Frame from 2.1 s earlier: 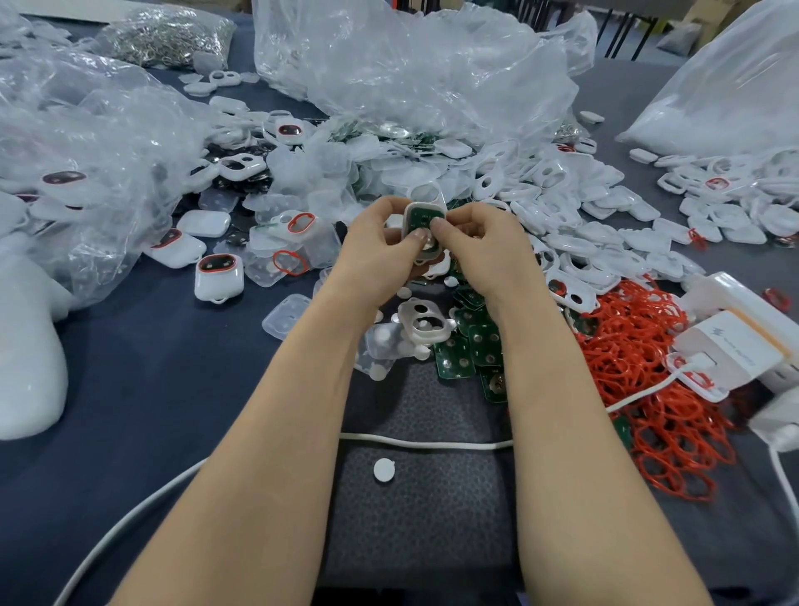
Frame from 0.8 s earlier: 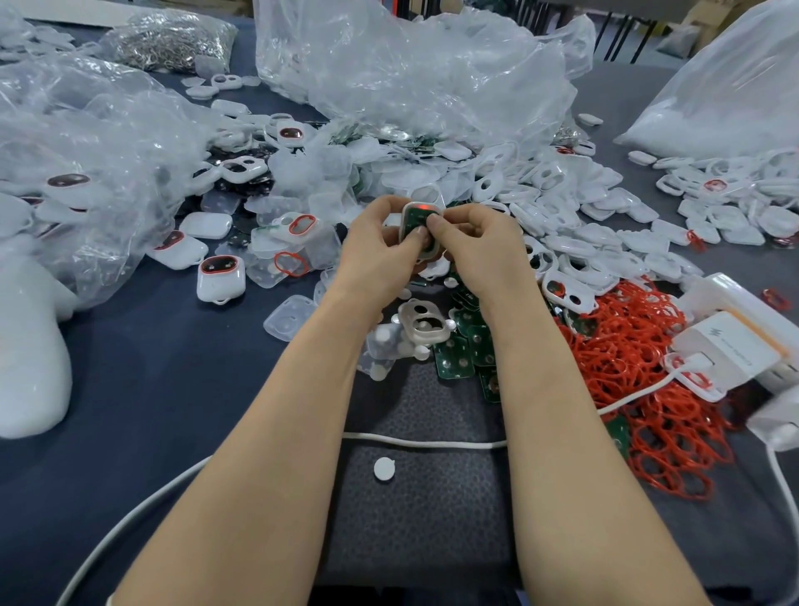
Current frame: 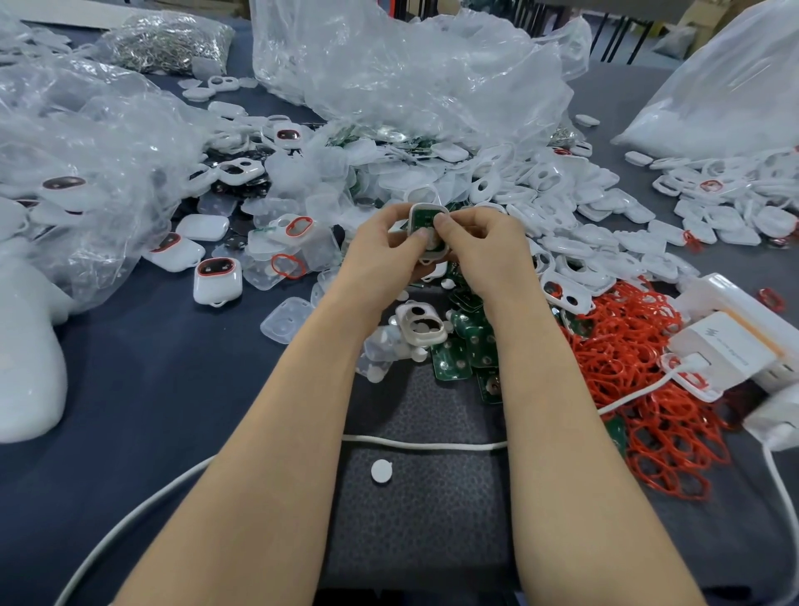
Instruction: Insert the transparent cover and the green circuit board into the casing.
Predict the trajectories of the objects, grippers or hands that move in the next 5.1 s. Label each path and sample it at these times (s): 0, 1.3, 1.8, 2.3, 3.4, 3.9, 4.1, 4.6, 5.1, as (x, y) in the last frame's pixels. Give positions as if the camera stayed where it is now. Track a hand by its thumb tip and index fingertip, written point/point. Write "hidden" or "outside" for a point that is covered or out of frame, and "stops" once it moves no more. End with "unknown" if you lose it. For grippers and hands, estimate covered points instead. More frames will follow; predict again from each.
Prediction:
white casing with red-rimmed dark window: (428, 231) (427, 233) (412, 235) (413, 235) (420, 241) (423, 235) stops
left hand: (429, 231)/(435, 212) (417, 226)/(434, 213) (398, 225)/(421, 216) (393, 222)/(412, 220) (400, 228)/(418, 227) (423, 232)/(422, 221) (423, 231)/(424, 218) stops
right hand: (437, 212)/(434, 221) (439, 207)/(439, 213) (415, 229)/(422, 200) (412, 234)/(421, 205) (429, 223)/(423, 214) (428, 219)/(433, 200) (427, 218)/(432, 215) (437, 208)/(430, 205) (439, 207)/(431, 209)

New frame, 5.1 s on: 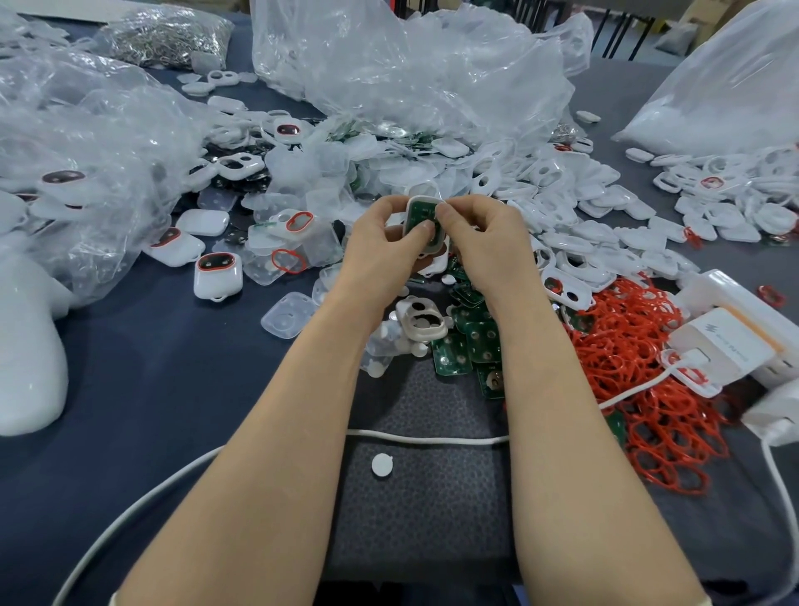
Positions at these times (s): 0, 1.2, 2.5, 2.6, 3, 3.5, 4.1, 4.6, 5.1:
white casing with red-rimmed dark window: (423, 225) (427, 228) (593, 150) (588, 149) (545, 126) (394, 212) (391, 213) (387, 213) (405, 231)
green circuit board: (422, 222) (426, 224) (592, 148) (587, 147) (545, 124) (394, 211) (391, 211) (387, 211) hidden
white back cover: hidden hidden hidden hidden (588, 140) (448, 190) (435, 205) (425, 201) (409, 228)
left hand: (429, 224)/(425, 208) (427, 232)/(433, 205) (597, 155)/(590, 140) (592, 155)/(588, 140) (546, 136)/(547, 105) (379, 208)/(393, 192) (377, 209)/(384, 189) (362, 192)/(384, 189) (389, 194)/(412, 205)
right hand: (440, 203)/(431, 205) (454, 194)/(437, 200) (590, 202)/(589, 198) (595, 186)/(596, 187) (629, 124)/(616, 125) (451, 200)/(459, 187) (448, 199)/(440, 184) (437, 199)/(435, 175) (420, 206)/(407, 191)

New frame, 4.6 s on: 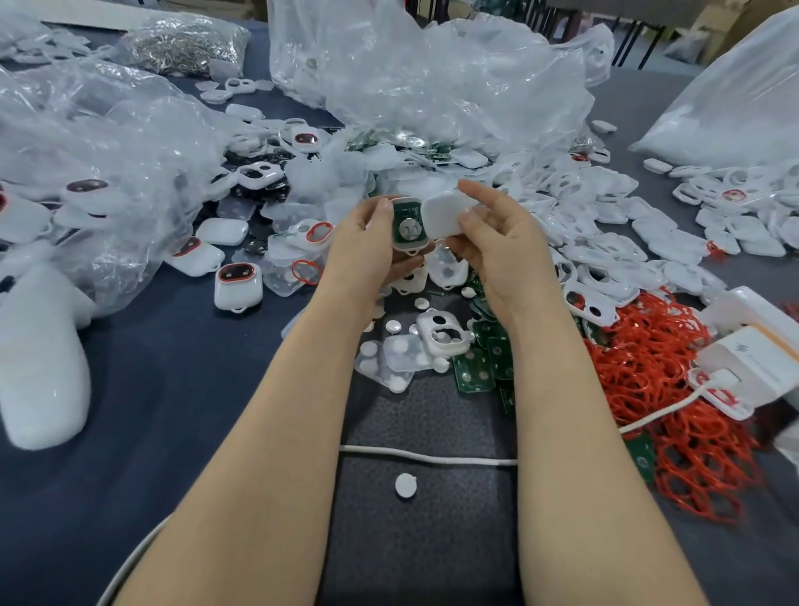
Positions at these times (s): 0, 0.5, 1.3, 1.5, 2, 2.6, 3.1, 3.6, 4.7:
white casing with red-rimmed dark window: (408, 225) (426, 243) (430, 233) (414, 217) (416, 217) (432, 222) (429, 227) (422, 218) (415, 206)
white back cover: (446, 214) (430, 241) (430, 232) (414, 214) (416, 212) (432, 219) (429, 225) (422, 217) hidden
left hand: (383, 204)/(405, 202) (410, 207)/(434, 218) (423, 224)/(433, 206) (408, 211)/(414, 190) (422, 227)/(418, 191) (433, 233)/(434, 190) (432, 236)/(427, 198) (415, 202)/(421, 191) (409, 212)/(407, 209)
right hand: (459, 212)/(457, 188) (442, 219)/(429, 204) (443, 207)/(433, 213) (435, 221)/(414, 232) (432, 223)/(418, 224) (443, 199)/(422, 202) (435, 223)/(419, 216) (426, 218)/(414, 218) (430, 213)/(425, 192)

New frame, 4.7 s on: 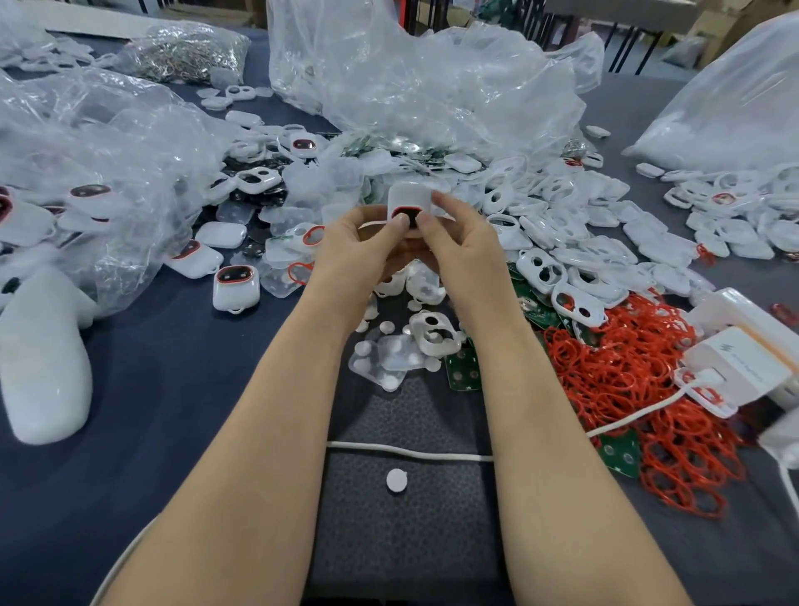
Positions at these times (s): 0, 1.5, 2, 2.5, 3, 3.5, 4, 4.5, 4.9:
white casing with red-rimmed dark window: (408, 210) (420, 224) (409, 223) (419, 232) (417, 233) (434, 221) (419, 234) (423, 225) (415, 239)
left hand: (402, 216)/(401, 213) (416, 224)/(415, 219) (402, 214)/(404, 200) (407, 217)/(409, 213) (403, 211)/(410, 210) (422, 225)/(420, 223) (414, 227)/(414, 223) (407, 219)/(406, 219) (412, 228)/(410, 231)
right hand: (423, 216)/(418, 197) (435, 212)/(435, 218) (423, 223)/(417, 228) (432, 216)/(417, 214) (430, 212)/(421, 215) (425, 226)/(419, 228) (432, 230)/(429, 222) (437, 220)/(432, 219) (420, 228)/(411, 228)

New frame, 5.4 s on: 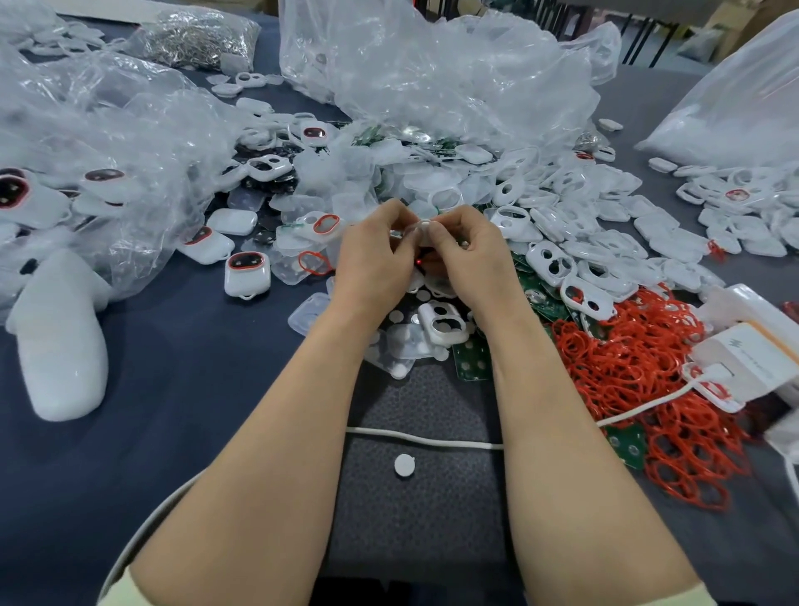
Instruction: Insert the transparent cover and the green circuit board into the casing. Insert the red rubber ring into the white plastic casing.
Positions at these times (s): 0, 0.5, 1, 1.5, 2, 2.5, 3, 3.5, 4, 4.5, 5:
white casing with red-rimmed dark window: (423, 239) (427, 214) (414, 226) (390, 156) hidden hidden hidden hidden hidden hidden hidden
white back cover: (423, 232) (427, 211) (414, 225) (390, 154) hidden hidden hidden hidden hidden hidden hidden
empty white casing with cutouts: hidden hidden hidden hidden hidden hidden (312, 80) (459, 231) (395, 217) (430, 211) (443, 201)
left hand: (418, 224)/(420, 226) (410, 223)/(415, 209) (414, 219)/(427, 206) (391, 160)/(395, 156) (221, 106)/(218, 106) (216, 94)/(208, 99) (277, 70)/(294, 72) (450, 198)/(465, 220) (384, 203)/(402, 195) (417, 203)/(446, 190) (429, 204)/(445, 208)
right hand: (427, 223)/(424, 231) (433, 218)/(441, 184) (425, 220)/(423, 222) (394, 155)/(407, 163) (304, 128)/(304, 123) (250, 134)/(253, 120) (330, 50)/(325, 60) (484, 201)/(480, 202) (483, 230)/(481, 226) (439, 210)/(442, 212) (455, 203)/(456, 204)

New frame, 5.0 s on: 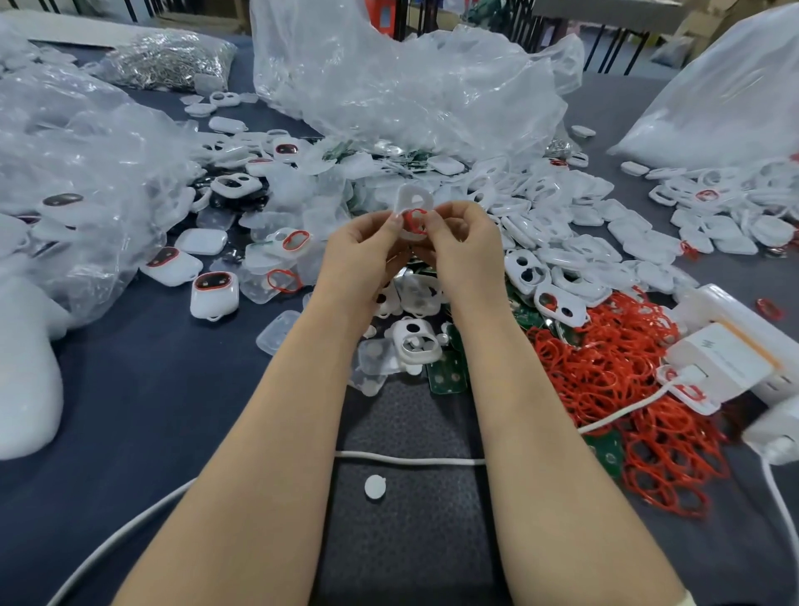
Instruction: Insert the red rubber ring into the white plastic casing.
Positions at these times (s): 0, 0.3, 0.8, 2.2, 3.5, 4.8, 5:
empty white casing with cutouts: (412, 212) (416, 214) (408, 217) (427, 227) (417, 208) (412, 214) (411, 215)
red rubber ring: (415, 221) (416, 223) (410, 225) (431, 239) (420, 224) stops
left hand: (398, 216)/(414, 219) (408, 217)/(419, 220) (400, 213)/(410, 225) (429, 225)/(432, 235) (397, 207)/(409, 212) (408, 211)/(408, 221) (409, 214)/(407, 223)
right hand: (425, 214)/(425, 215) (428, 213)/(428, 217) (423, 215)/(425, 220) (432, 232)/(427, 257) (411, 232)/(407, 248) (427, 211)/(429, 225) (426, 210)/(428, 226)

